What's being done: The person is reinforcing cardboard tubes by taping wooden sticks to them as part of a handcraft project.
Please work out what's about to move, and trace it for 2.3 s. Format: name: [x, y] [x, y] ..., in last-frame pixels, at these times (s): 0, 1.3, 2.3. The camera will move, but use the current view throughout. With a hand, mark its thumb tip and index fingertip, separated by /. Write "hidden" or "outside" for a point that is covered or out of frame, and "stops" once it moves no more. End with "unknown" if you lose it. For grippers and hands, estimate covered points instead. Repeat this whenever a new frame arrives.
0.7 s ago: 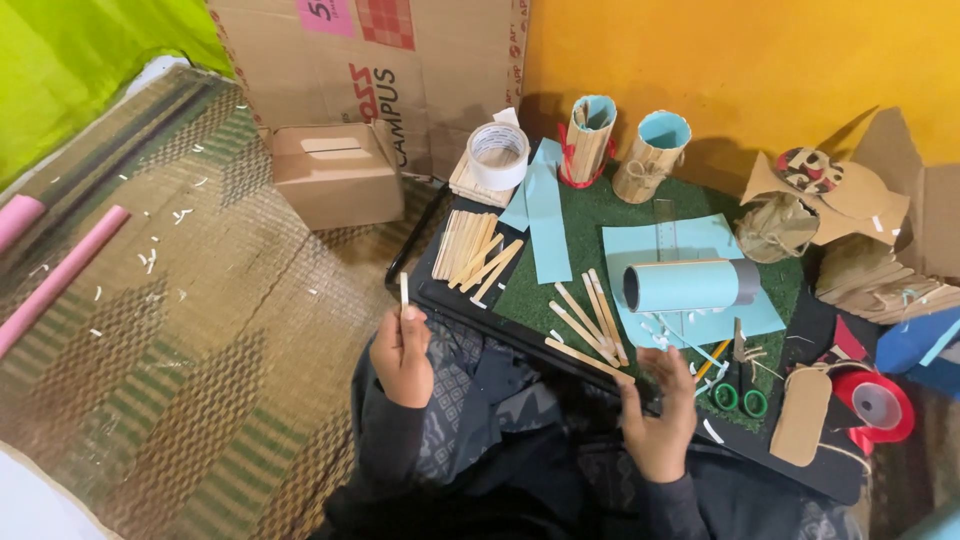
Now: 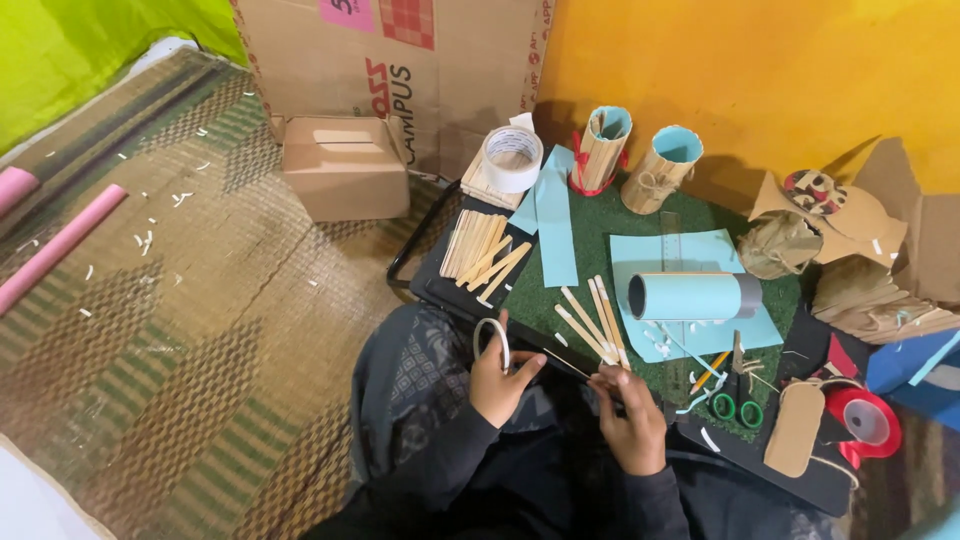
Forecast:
thin white tape roll: [490, 345] [525, 373] [506, 376]
wooden craft stick: [578, 369] [615, 394] [621, 388]
left hand: [541, 362]/[503, 312] [574, 401]/[553, 349] [568, 403]/[534, 357]
right hand: [598, 385]/[621, 364] [590, 414]/[625, 379] [586, 419]/[635, 380]

